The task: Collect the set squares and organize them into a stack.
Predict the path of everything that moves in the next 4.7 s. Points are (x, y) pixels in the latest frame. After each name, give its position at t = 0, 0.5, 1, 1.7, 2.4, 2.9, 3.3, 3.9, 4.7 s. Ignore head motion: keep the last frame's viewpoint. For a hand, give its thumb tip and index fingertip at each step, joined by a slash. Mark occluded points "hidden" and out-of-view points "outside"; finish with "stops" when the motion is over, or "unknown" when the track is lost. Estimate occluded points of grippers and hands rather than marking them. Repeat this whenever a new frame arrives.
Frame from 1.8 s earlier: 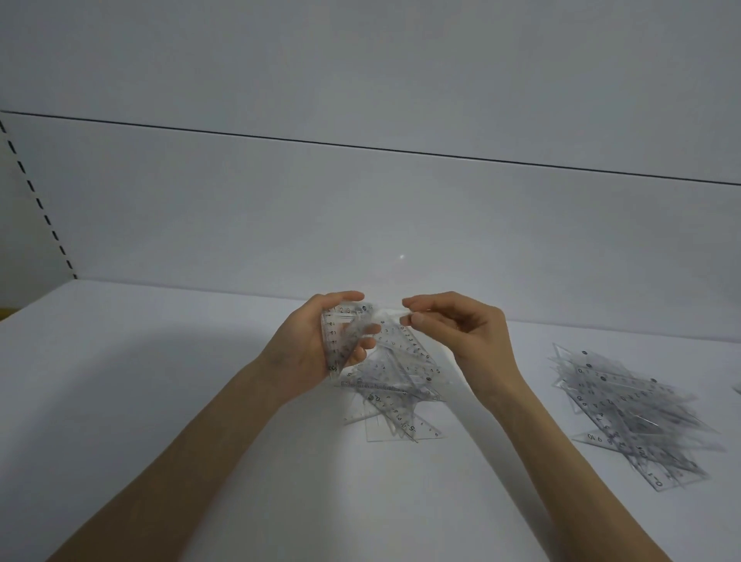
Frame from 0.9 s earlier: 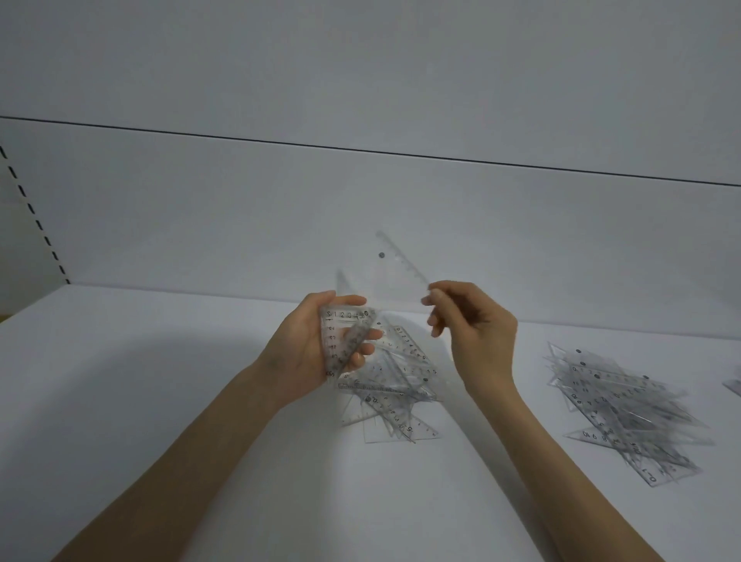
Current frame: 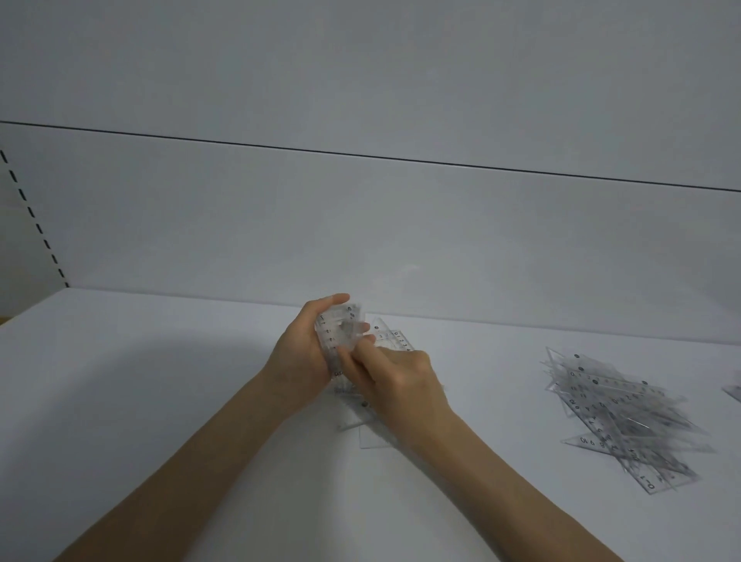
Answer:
stack of clear set squares: (336, 331) (320, 333) (317, 332) (318, 333) (337, 339) (326, 332) (321, 333) (328, 337) (335, 338)
clear plastic set square: (387, 337) (387, 337) (380, 340) (377, 346) (344, 329) hidden hidden hidden hidden
clear plastic set square: hidden hidden hidden hidden hidden (406, 357) (403, 375) (395, 342) (345, 334)
left hand: (342, 299)/(358, 293) (328, 311)/(334, 297) (328, 309)/(333, 296) (328, 307)/(333, 296) (353, 301)/(360, 315) (336, 309)/(344, 297) (330, 311)/(337, 295) (339, 314)/(347, 300) (340, 302)/(358, 300)
right hand: (358, 358)/(363, 368) (410, 357)/(426, 362) (401, 350)/(403, 350) (398, 350)/(405, 366) (366, 360)/(375, 370) (416, 334)/(419, 329) (409, 393)/(404, 367) (428, 329)/(420, 340) (355, 345)/(360, 345)

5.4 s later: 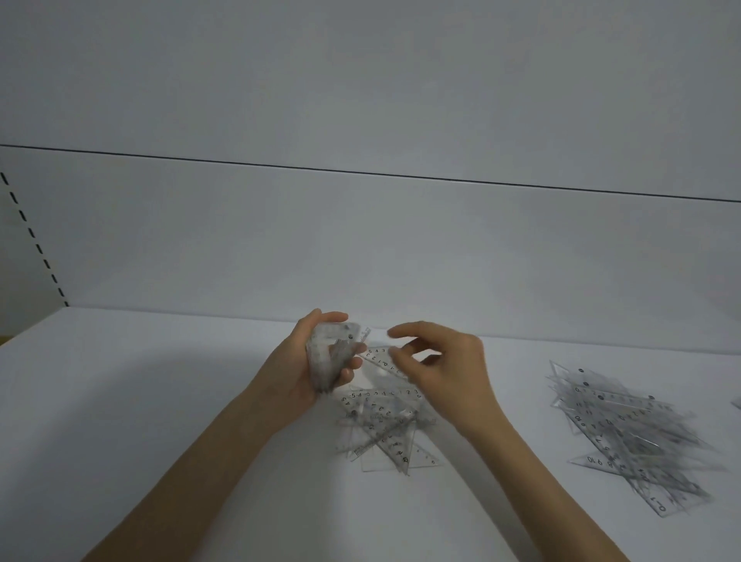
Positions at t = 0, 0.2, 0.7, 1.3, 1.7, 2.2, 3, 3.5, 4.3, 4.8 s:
stack of clear set squares: (332, 352) (334, 349) (332, 349) (329, 348) (352, 370) (352, 367) (329, 350) (336, 354) (343, 356) (354, 370)
clear plastic set square: (382, 406) (382, 406) (385, 403) (424, 341) (384, 359) (365, 363) hidden hidden hidden hidden
clear plastic set square: hidden hidden hidden (394, 409) (394, 409) (394, 409) (395, 355) (422, 344) (423, 330) (370, 359)
left hand: (333, 309)/(353, 319) (317, 302)/(349, 315) (313, 302)/(344, 312) (334, 316)/(341, 314) (358, 326)/(381, 338) (373, 358)/(381, 338) (341, 338)/(351, 317) (346, 336)/(358, 317) (350, 334)/(364, 323) (366, 330)/(387, 340)
right hand: (394, 349)/(388, 334) (410, 361)/(405, 345) (400, 421)/(395, 386) (447, 318)/(441, 331) (423, 335)/(410, 331) (397, 342)/(376, 320) (431, 353)/(421, 357) (435, 336)/(440, 330) (440, 319)/(433, 321) (387, 341)/(371, 318)

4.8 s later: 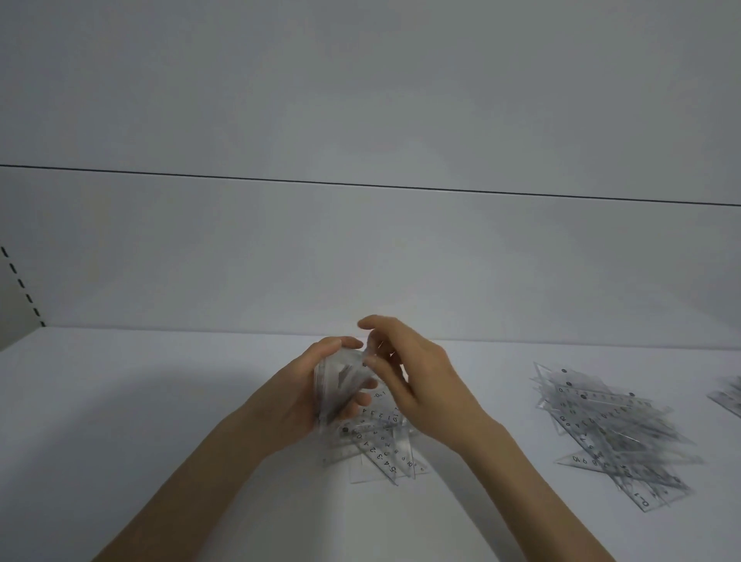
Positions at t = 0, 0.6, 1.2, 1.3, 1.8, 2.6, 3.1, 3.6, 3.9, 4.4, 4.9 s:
stack of clear set squares: (339, 381) (337, 375) (324, 363) (320, 363) (313, 356) (341, 376) (332, 382) (313, 362) (313, 363) (316, 366) (319, 361)
clear plastic set square: (370, 412) (370, 412) (370, 412) (367, 414) (406, 347) (384, 375) (342, 378) hidden hidden hidden hidden
clear plastic set square: hidden hidden hidden hidden (376, 417) (376, 417) (376, 417) (376, 417) (376, 418) (385, 340) (370, 320)
left hand: (350, 341)/(372, 350) (349, 368)/(366, 345) (332, 352)/(342, 331) (331, 351)/(337, 329) (317, 331)/(323, 322) (344, 345)/(361, 343) (349, 347)/(359, 355) (323, 351)/(332, 321) (322, 351)/(332, 323) (328, 352)/(338, 324) (326, 336)/(340, 319)
right hand: (371, 351)/(355, 329) (369, 358)/(346, 329) (389, 420)/(384, 399) (387, 417)/(384, 403) (428, 328)/(423, 337) (409, 343)/(415, 360) (342, 332)/(354, 347) (395, 424)/(387, 397) (391, 403)/(386, 398) (404, 352)/(388, 347) (396, 331)/(388, 348)

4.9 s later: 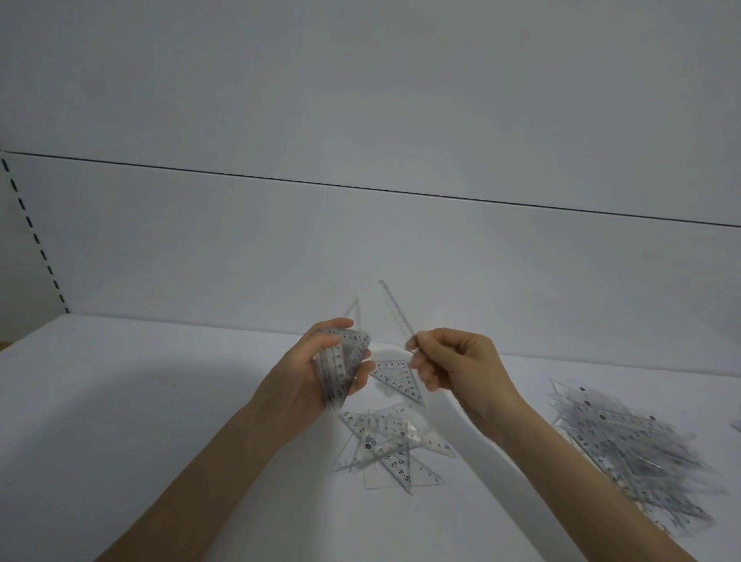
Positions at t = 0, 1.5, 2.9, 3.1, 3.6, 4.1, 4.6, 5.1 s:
stack of clear set squares: (339, 363) (326, 361) (323, 364) (331, 371) (329, 369) (328, 367) (336, 373) (324, 362)
clear plastic set square: (418, 432) (401, 388) hidden hidden hidden hidden hidden hidden
clear plastic set square: (383, 442) (383, 442) (383, 442) (383, 442) (388, 420) (392, 378) (346, 364) hidden
left hand: (347, 338)/(361, 322) (339, 343)/(337, 325) (337, 338)/(335, 328) (349, 346)/(347, 335) (349, 353)/(345, 332) (346, 346)/(345, 329) (345, 330)/(352, 326) (340, 342)/(336, 329)
right hand: (417, 337)/(408, 354) (427, 381)/(432, 400) (411, 388)/(413, 397) (380, 441)/(388, 401) (393, 425)/(400, 402) (410, 369)/(412, 375) (343, 362)/(352, 363) (392, 426)/(398, 384)

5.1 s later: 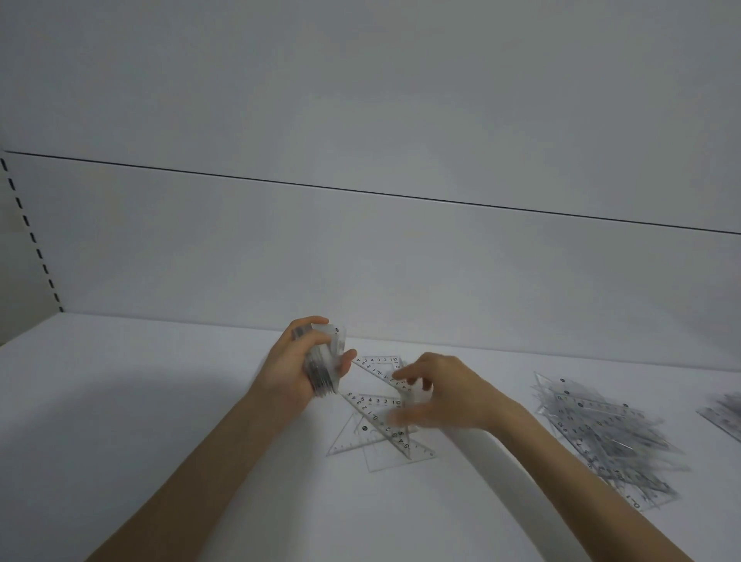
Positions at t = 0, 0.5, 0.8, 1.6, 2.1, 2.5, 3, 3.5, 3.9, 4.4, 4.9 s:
clear set square with bold numbers: (387, 416) (385, 405) (397, 367) (349, 348) hidden hidden hidden hidden hidden hidden hidden
clear set square with bold numbers: (386, 367) (386, 367) (386, 367) (386, 367) (386, 367) (379, 373) (381, 378) (373, 364) (336, 316) (334, 344) hidden
left hand: (336, 337)/(333, 325) (335, 339)/(333, 326) (347, 343)/(345, 330) (359, 344)/(358, 322) (332, 347)/(327, 318) (333, 349)/(330, 320) (331, 347)/(330, 317) (327, 346)/(326, 317) (326, 318)/(338, 318) (337, 333)/(340, 318) (335, 337)/(335, 321)
right hand: (386, 417)/(390, 378) (409, 397)/(407, 380) (412, 353)/(405, 354) (353, 341)/(344, 330) (388, 390)/(400, 358) (406, 388)/(425, 379) (380, 393)/(400, 373) (381, 361)/(371, 341) (357, 328)/(349, 315) (375, 365)/(336, 346) (376, 444)/(355, 397)

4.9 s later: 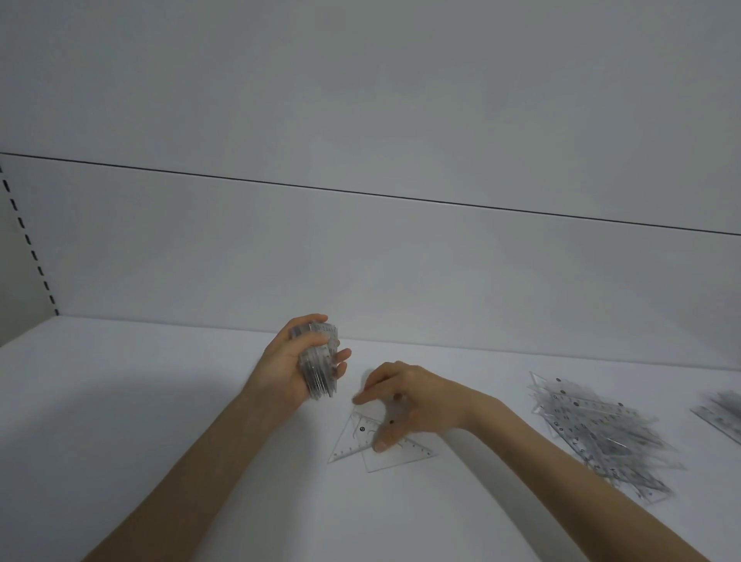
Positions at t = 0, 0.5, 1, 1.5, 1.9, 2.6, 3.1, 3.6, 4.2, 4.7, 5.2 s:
stack of clear set squares: (316, 358) (312, 356) (339, 380) (333, 361) (334, 364) (325, 363) (327, 361) (325, 360) (340, 355) (351, 491) (314, 450)
clear plastic set square: (360, 437) (354, 392) (354, 359) hidden hidden hidden hidden hidden hidden hidden hidden
clear plastic set square: (389, 452) (389, 452) (389, 452) (389, 452) (389, 452) (371, 444) (364, 435) (365, 449) (376, 496) outside (432, 470)
left hand: (332, 337)/(332, 321) (328, 335)/(328, 319) (351, 340)/(372, 339) (345, 353)/(357, 326) (340, 349)/(353, 330) (336, 347)/(345, 327) (340, 345)/(347, 324) (338, 344)/(343, 322) (353, 332)/(354, 315) (366, 461)/(371, 429) (333, 425)/(345, 393)
right hand: (373, 443)/(353, 397) (383, 387)/(364, 352) (375, 346)/(357, 321) (390, 323)/(363, 290) (378, 442)/(365, 385) (372, 455)/(373, 436) (373, 445)/(358, 411) (364, 454)/(356, 444) (373, 514)/(355, 484) outside (448, 420)/(468, 454)

